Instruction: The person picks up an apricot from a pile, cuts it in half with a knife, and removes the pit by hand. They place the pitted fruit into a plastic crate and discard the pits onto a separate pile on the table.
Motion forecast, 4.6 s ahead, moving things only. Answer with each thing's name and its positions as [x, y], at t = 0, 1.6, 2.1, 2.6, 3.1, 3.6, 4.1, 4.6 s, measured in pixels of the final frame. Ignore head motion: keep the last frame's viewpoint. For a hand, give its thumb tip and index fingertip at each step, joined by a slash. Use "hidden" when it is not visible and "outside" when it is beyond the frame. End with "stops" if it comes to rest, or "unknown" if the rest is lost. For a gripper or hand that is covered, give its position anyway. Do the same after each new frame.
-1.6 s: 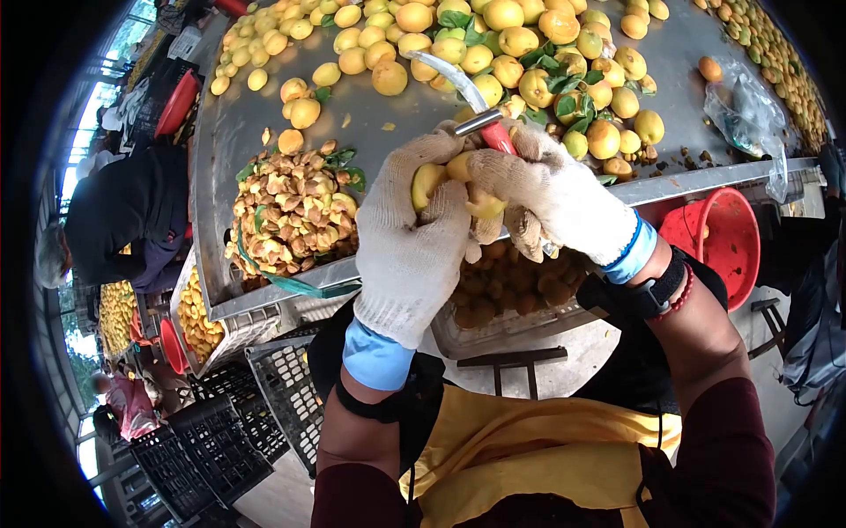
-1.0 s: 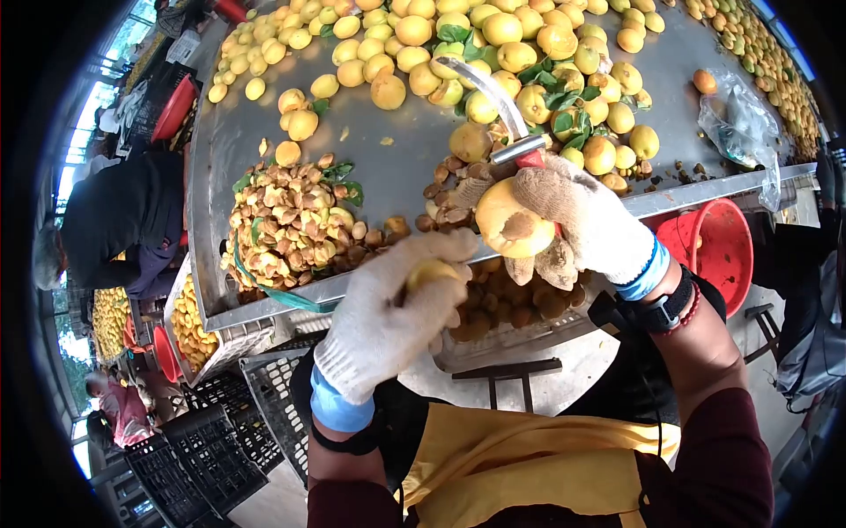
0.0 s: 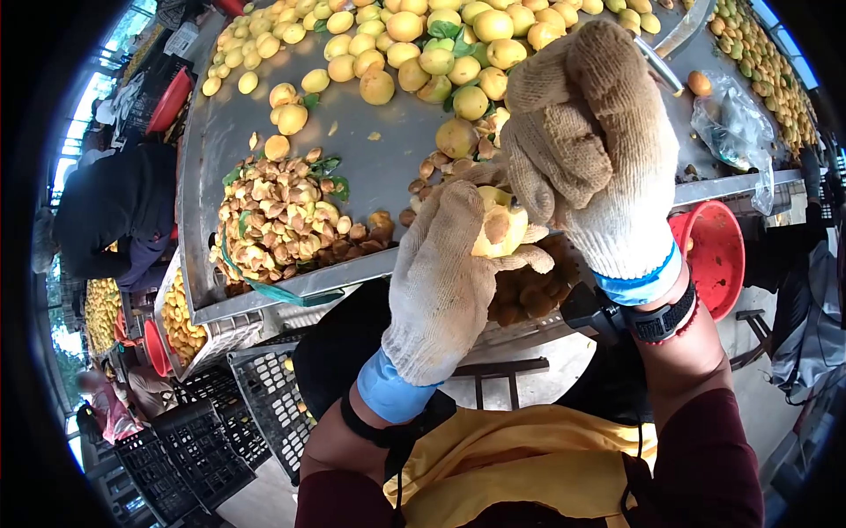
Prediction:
red-handled curved knife: [654, 59] [554, 54] [604, 28] [604, 34] [614, 38] [565, 52] [493, 45] [464, 109]
yellow apricot, cut open: [494, 222] [490, 215] [489, 190] [487, 190] [496, 194] [480, 211] [407, 134] [330, 173]
left hand: [452, 186]/[497, 171] [470, 178]/[487, 180] [455, 152]/[463, 150] [461, 158]/[459, 141] [465, 159]/[476, 150] [440, 152]/[464, 161] [379, 117]/[398, 103] [302, 162]/[334, 136]
right hand: [626, 41]/[541, 84] [478, 50]/[468, 90] [554, 3]/[511, 39] outside/[476, 54] outside/[490, 32] [512, 42]/[477, 53] [449, 64]/[449, 83] [451, 122]/[454, 127]

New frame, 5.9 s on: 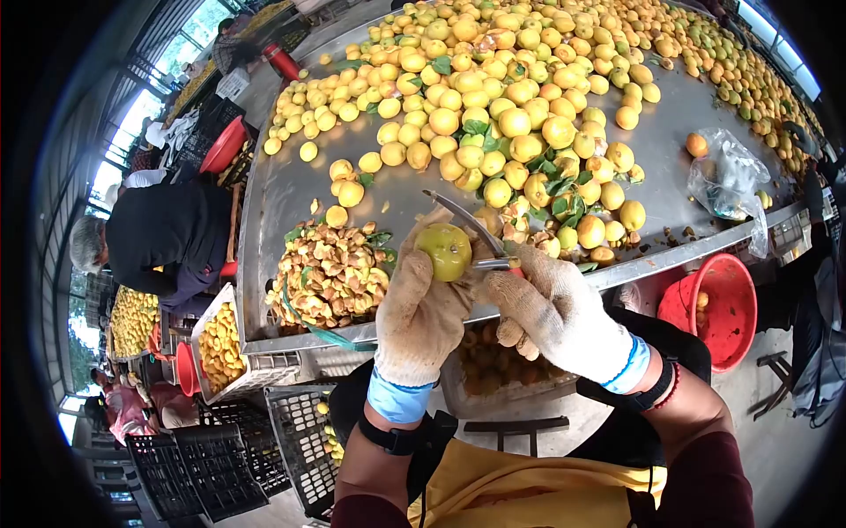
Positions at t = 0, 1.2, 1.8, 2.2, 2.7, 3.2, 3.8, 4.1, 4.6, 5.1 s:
red-handled curved knife: [509, 264] [507, 241] [466, 303] [468, 313] [444, 285] [455, 278] [461, 274] [459, 265] [455, 290] [457, 280]
green-yellow apricot: [443, 251] [413, 254] [411, 259] [409, 265] [404, 247] [401, 240] [416, 242] [417, 238] [412, 250] [416, 251]
left hand: [411, 252]/[446, 213] [373, 254]/[428, 212] [363, 267]/[415, 211] [408, 280]/[412, 215] [408, 261]/[411, 217] [352, 240]/[413, 207] [362, 247]/[434, 215] [383, 242]/[437, 218] [346, 246]/[438, 209] [400, 242]/[417, 214]
right hand: [499, 286]/[484, 279] [502, 274]/[482, 281] [448, 327]/[455, 330] [438, 339]/[451, 348] [431, 305]/[437, 293] [439, 307]/[458, 301] [439, 304]/[455, 306] [439, 298]/[454, 303] [446, 319]/[464, 314] [446, 304]/[461, 299]

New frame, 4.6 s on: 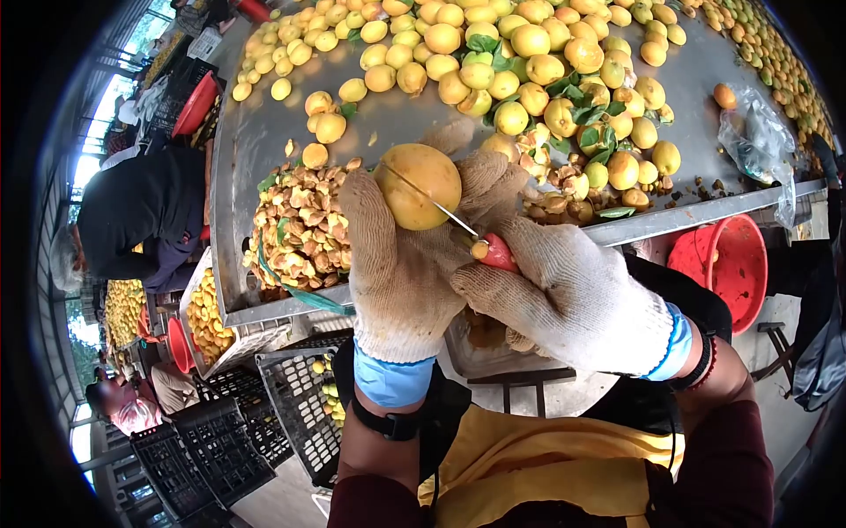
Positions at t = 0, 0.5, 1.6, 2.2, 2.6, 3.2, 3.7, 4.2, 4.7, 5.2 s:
red-handled curved knife: [481, 243] [484, 229] [514, 229] [497, 212] [492, 224] [483, 227] [494, 219] [501, 216] [558, 217] [543, 180]
green-yellow apricot: [418, 186] [423, 188] [433, 191] [450, 180] [416, 176] [421, 182] [439, 188] [446, 183] [517, 215] [519, 243]
left hand: [317, 188]/[455, 127] [402, 175]/[420, 137] [458, 200]/[436, 158] [447, 187]/[471, 160] [391, 179]/[432, 147] [456, 193]/[446, 156] [385, 180]/[461, 160] [396, 185]/[439, 156] [536, 232]/[487, 134] [562, 269]/[514, 157]
right hand: [471, 287]/[492, 275] [472, 265]/[487, 255] [486, 254]/[486, 215] [481, 244]/[486, 197] [472, 256]/[475, 191] [472, 250]/[476, 193] [484, 246]/[497, 212] [474, 240]/[480, 199] [546, 178]/[522, 169] [522, 239]/[488, 193]

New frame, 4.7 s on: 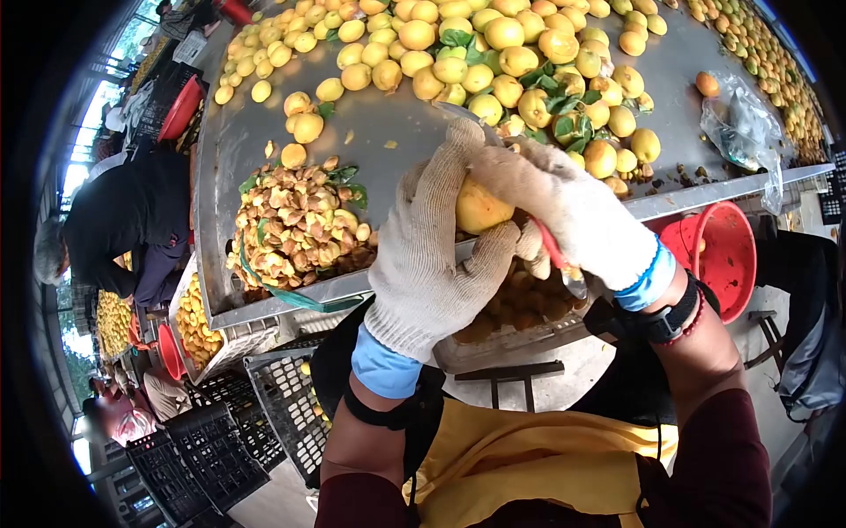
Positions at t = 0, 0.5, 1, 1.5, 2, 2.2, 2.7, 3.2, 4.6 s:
red-handled curved knife: [526, 205] [508, 167] [492, 104] [489, 154] [513, 140] [508, 84] [553, 127] [682, 28] [569, 54]
green-yellow apricot: [482, 203] [485, 231] [453, 177] [476, 223] [469, 204] [472, 149] [466, 219] [521, 219] [496, 204]
left hand: [503, 220]/[448, 123] [532, 257]/[478, 145] [487, 185]/[456, 134] [530, 241]/[473, 149] [441, 143]/[431, 115] [319, 141]/[377, 106] [421, 183]/[467, 169] [493, 192]/[510, 169] [469, 156]/[491, 145]
right hand: [511, 165]/[489, 158] [486, 227]/[453, 183] [488, 134]/[456, 148] [481, 232]/[450, 176] [455, 181]/[442, 134] [498, 114]/[474, 106] [514, 111]/[492, 108] outside/[566, 22] [528, 65]/[487, 51]

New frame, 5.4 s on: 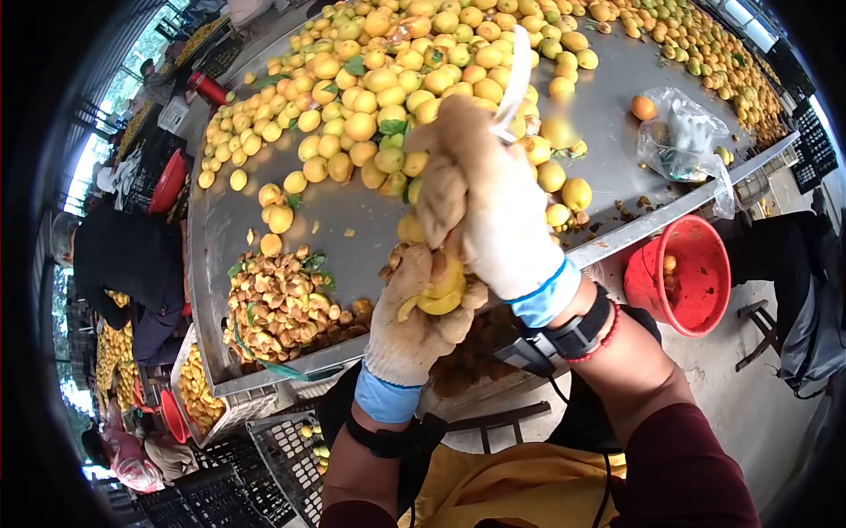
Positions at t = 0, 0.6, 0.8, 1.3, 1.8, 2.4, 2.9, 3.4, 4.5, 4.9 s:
red-handled curved knife: [502, 129] [422, 243] [429, 246] [452, 239] [441, 245] [463, 164] [538, 185] [458, 229] [608, 164] [524, 196]
green-yellow apricot: [442, 282] [403, 286] [409, 285] [425, 281] [387, 272] hidden hidden hidden hidden hidden
blemished orange apricot: [411, 230] [411, 230] [411, 230] [411, 230] [411, 230] [411, 230] [398, 221] [768, 238] hidden hidden
yellow apricot with leaf: [420, 195] [420, 195] [420, 195] [420, 195] [420, 195] [420, 195] [420, 195] [420, 195] [420, 195] [394, 209]
left hand: [404, 258]/[442, 232] [391, 279]/[378, 236] [426, 292]/[396, 231] [431, 289]/[413, 231] [363, 254]/[384, 231] [442, 369]/[444, 338] [413, 229]/[405, 215] [752, 246]/[743, 190] [401, 221]/[386, 199] [378, 186]/[394, 187]
right hand: [464, 106]/[428, 139] [401, 262]/[399, 254] [421, 268]/[409, 255] [452, 282]/[440, 260] [428, 288]/[405, 250] [437, 178]/[420, 159] [531, 148]/[506, 161] [500, 268]/[458, 257] [613, 136]/[579, 149] [512, 171]/[481, 207]

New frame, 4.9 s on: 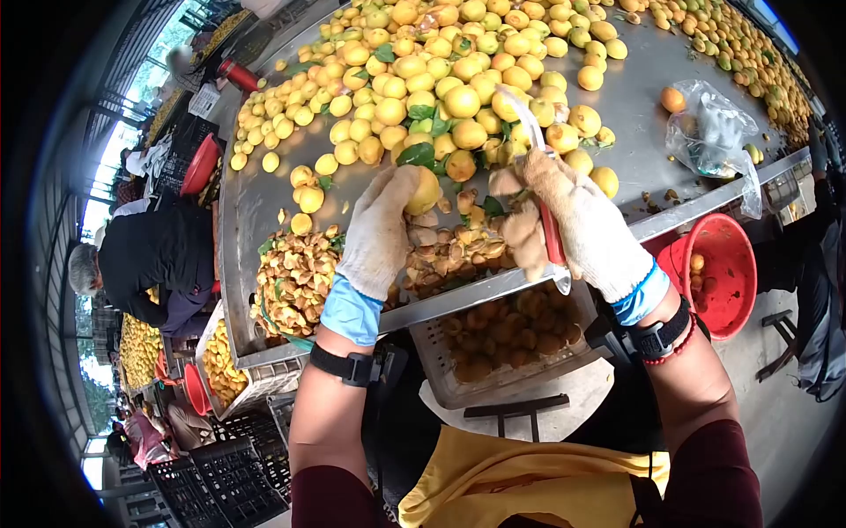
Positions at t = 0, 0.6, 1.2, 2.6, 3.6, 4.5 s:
red-handled curved knife: [543, 178] [425, 259] [402, 277] [420, 264] [394, 281] [393, 264]
yellow apricot with leaf: [420, 190] [381, 250] [368, 267] [354, 261] [349, 252] [342, 242]
left hand: [403, 166]/[421, 169] [338, 243]/[388, 219] [339, 278]/[368, 251] [367, 255]/[340, 224] [334, 258]/[372, 231] [333, 249]/[365, 221]
right hand: [531, 153]/[501, 188] [413, 280]/[412, 282] [362, 301]/[397, 263] [406, 300]/[407, 310] [372, 306]/[391, 290] [376, 280]/[401, 260]

